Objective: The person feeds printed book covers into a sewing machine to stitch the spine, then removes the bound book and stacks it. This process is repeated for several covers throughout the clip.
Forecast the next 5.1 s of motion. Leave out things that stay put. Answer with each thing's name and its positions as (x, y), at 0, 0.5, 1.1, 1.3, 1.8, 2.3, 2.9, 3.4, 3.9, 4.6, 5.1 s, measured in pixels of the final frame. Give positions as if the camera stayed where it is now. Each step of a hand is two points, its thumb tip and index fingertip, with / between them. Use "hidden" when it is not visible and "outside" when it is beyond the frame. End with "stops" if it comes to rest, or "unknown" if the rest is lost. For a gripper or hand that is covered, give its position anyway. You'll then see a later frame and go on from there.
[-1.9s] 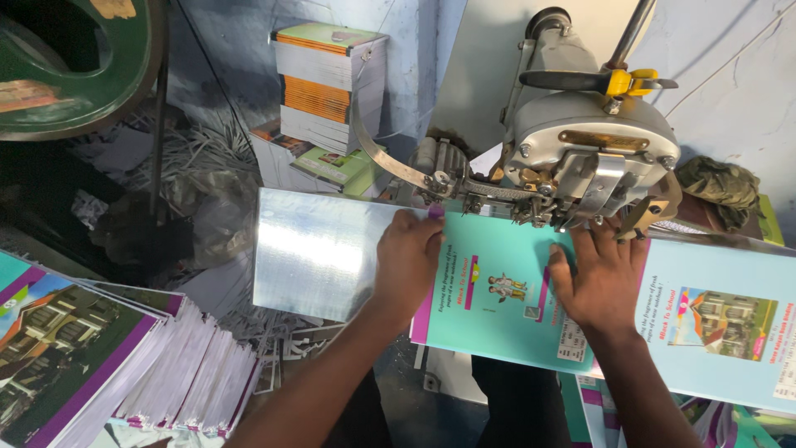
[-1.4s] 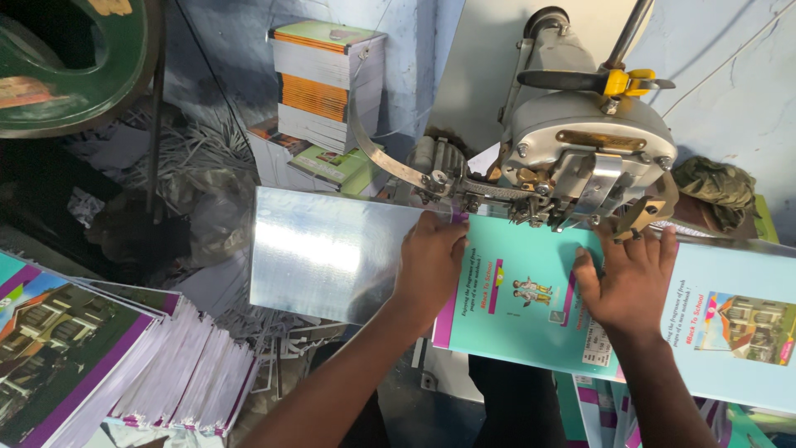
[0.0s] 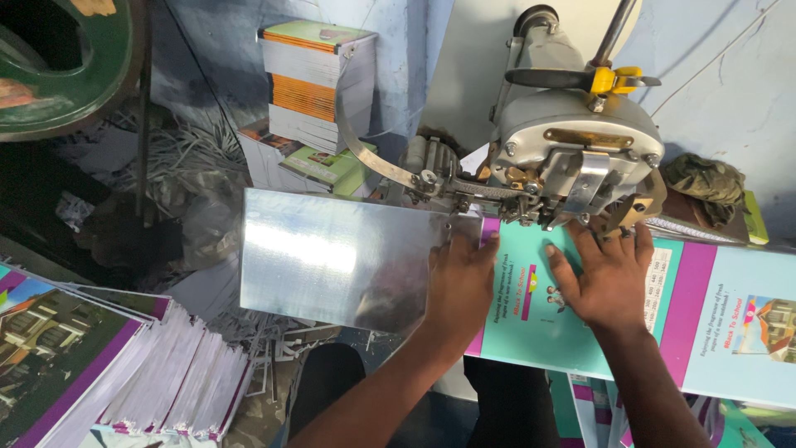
teal and blue notebook with purple bands: (683, 312) (703, 315) (706, 317) (707, 317) (707, 324) (719, 325) (754, 359) outside outside outside outside
left hand: (488, 260)/(497, 238) (504, 268)/(512, 243) (508, 270)/(516, 243) (509, 269)/(516, 241) (511, 272)/(517, 245) (523, 280)/(533, 242) (566, 300)/(570, 249) (632, 342)/(635, 290) (648, 351)/(672, 306) (636, 349)/(663, 301) (636, 353)/(669, 303)
right hand: (552, 255)/(570, 219) (568, 256)/(584, 223) (569, 256)/(589, 223) (578, 255)/(594, 222) (631, 256)/(629, 234) (698, 305)/(686, 236) (786, 345)/(795, 315) outside outside outside outside

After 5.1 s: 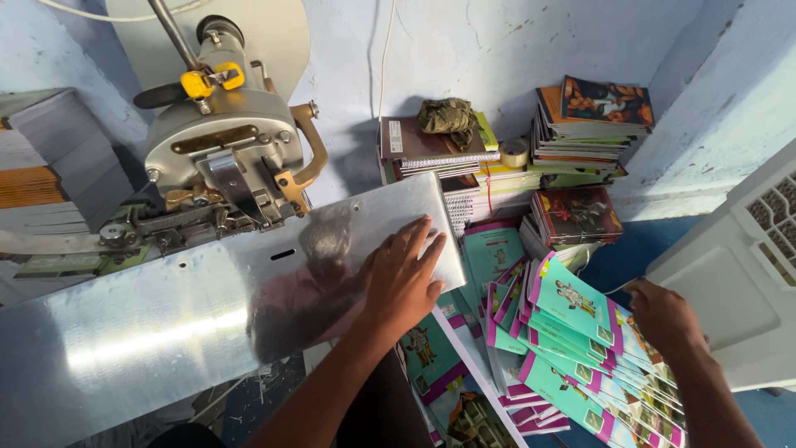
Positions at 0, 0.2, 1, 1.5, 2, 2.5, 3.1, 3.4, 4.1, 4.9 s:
left hand: (441, 287)/(440, 236) (437, 280)/(435, 236) (290, 300)/(291, 294) (183, 329)/(180, 320) (115, 364)/(94, 341) (66, 407)/(55, 388) outside outside outside outside
right hand: (634, 292)/(626, 288) (608, 270)/(604, 266) (415, 258)/(413, 244) (310, 289)/(294, 271) (209, 335)/(181, 319) (83, 347)/(54, 329) (53, 365)/(7, 335) (50, 368)/(7, 337) (47, 373)/(18, 339) outside

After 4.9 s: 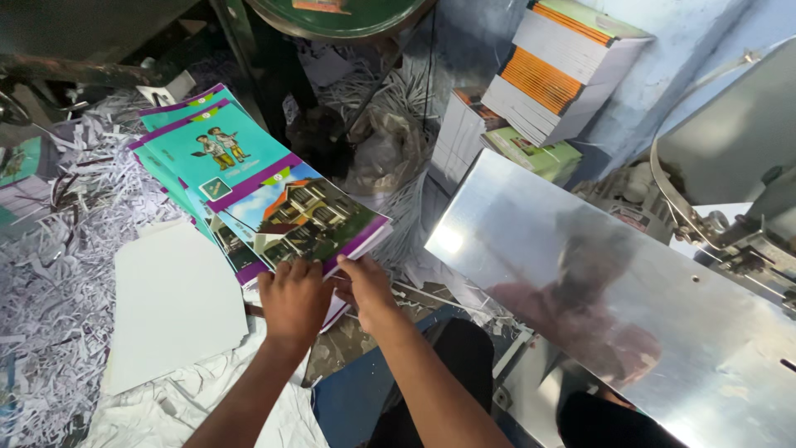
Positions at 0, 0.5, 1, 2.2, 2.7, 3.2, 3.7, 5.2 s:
teal and blue notebook with purple bands: (257, 183) (266, 185) (250, 210) (248, 224) (263, 223) (294, 226) (373, 226) (415, 216)
left hand: (328, 280)/(315, 276) (360, 291)/(341, 274) (331, 231)/(326, 200) (333, 229)/(342, 209) (341, 209)/(337, 190) (372, 187)/(357, 158) (355, 166)/(332, 159) (237, 188)/(235, 171)
right hand: (342, 258)/(342, 260) (359, 260)/(360, 255) (368, 273)/(367, 263) (361, 281)/(374, 258) (371, 272)/(367, 261) (427, 261)/(416, 258) (551, 291)/(538, 281) (646, 282)/(604, 273)

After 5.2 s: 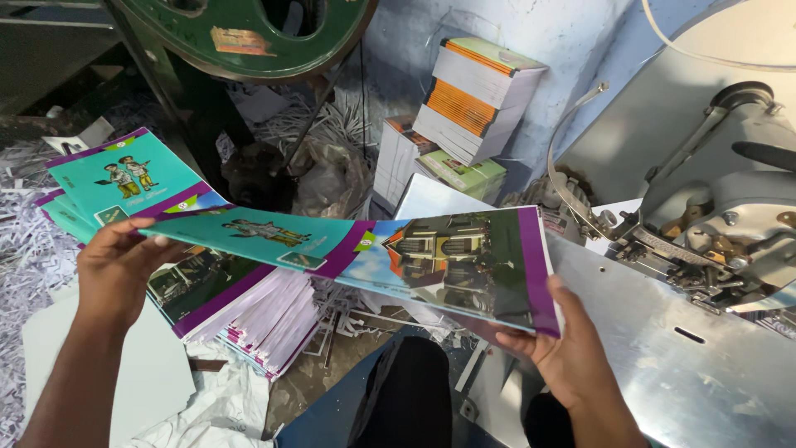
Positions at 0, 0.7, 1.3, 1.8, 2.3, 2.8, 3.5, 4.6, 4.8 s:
teal and blue notebook with purple bands: (345, 249) (324, 237) (306, 204) (313, 225) (336, 199) (335, 177) (382, 233) (467, 278) (477, 279)
left hand: (158, 241)/(155, 224) (157, 210)/(155, 195) (151, 137)/(149, 119) (166, 154)/(166, 136) (204, 105)/(201, 86) (208, 82)/(204, 64) (292, 138)/(290, 124) (368, 177)/(369, 165) (376, 179)/(376, 167)
right hand: (554, 286)/(521, 281) (541, 322)/(551, 328) (511, 310)/(502, 302) (506, 267)/(495, 263) (515, 280)/(505, 264) (514, 242)/(499, 227) (537, 274)/(563, 296) (653, 334)/(704, 354) (663, 336)/(735, 328)

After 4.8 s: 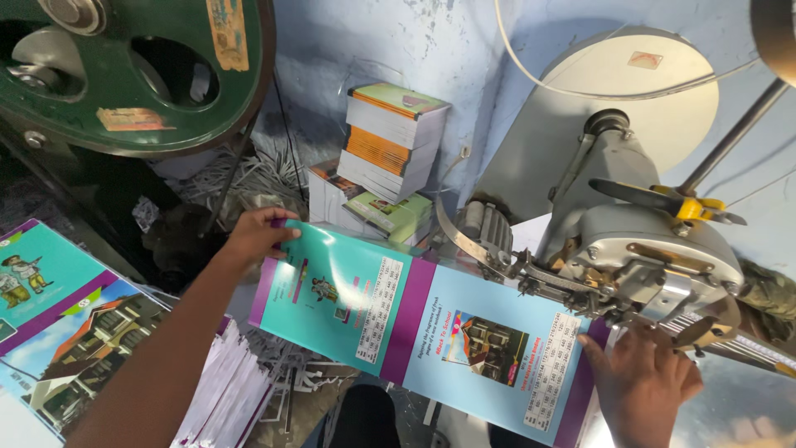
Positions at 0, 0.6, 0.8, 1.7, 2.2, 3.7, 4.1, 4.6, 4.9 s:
teal and blue notebook with purple bands: (408, 321) (420, 326) (424, 325) (429, 328) (437, 330) (486, 347) (510, 354) (531, 360) (540, 365)
left hand: (296, 235)/(296, 222) (307, 238)/(306, 224) (309, 238)/(309, 223) (311, 237)/(311, 221) (318, 240)/(308, 223) (358, 256)/(347, 230) (378, 261)/(367, 236) (398, 267)/(386, 240) (404, 271)/(392, 244)
right hand: (582, 344)/(637, 327) (598, 351)/(629, 321) (605, 350)/(631, 319) (611, 354)/(641, 325) (613, 349)/(637, 313) (647, 359)/(681, 341) (612, 350)/(630, 313) (632, 357)/(650, 316) (643, 360)/(659, 318)

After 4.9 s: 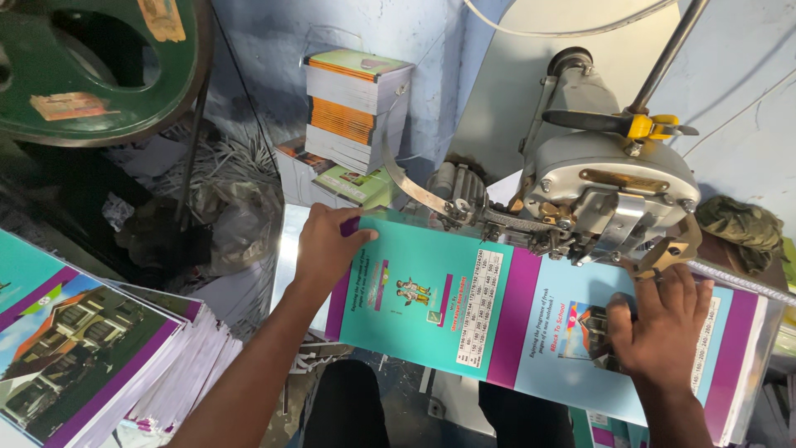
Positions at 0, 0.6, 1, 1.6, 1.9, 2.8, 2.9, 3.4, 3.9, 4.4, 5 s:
teal and blue notebook with purple bands: (514, 319) (522, 320) (550, 328) (592, 335) (599, 336) (634, 340) (642, 342) (669, 348) (675, 347) (708, 354) (739, 361)
left hand: (373, 238)/(359, 212) (380, 239)/(350, 207) (399, 253)/(390, 233) (435, 264)/(428, 244) (440, 264)/(433, 246) (469, 274)/(466, 251) (474, 276)/(471, 251) (495, 288)/(495, 258) (499, 287)/(498, 258) (522, 292)/(522, 265) (533, 309)/(535, 276)
right hand: (616, 303)/(631, 260) (615, 296)/(648, 270) (580, 290)/(604, 255) (615, 298)/(636, 271) (622, 299)/(645, 275) (574, 296)/(599, 257) (578, 295)/(604, 257) (602, 300)/(626, 260) (608, 300)/(634, 264) (574, 300)/(598, 259) (594, 306)/(622, 263)

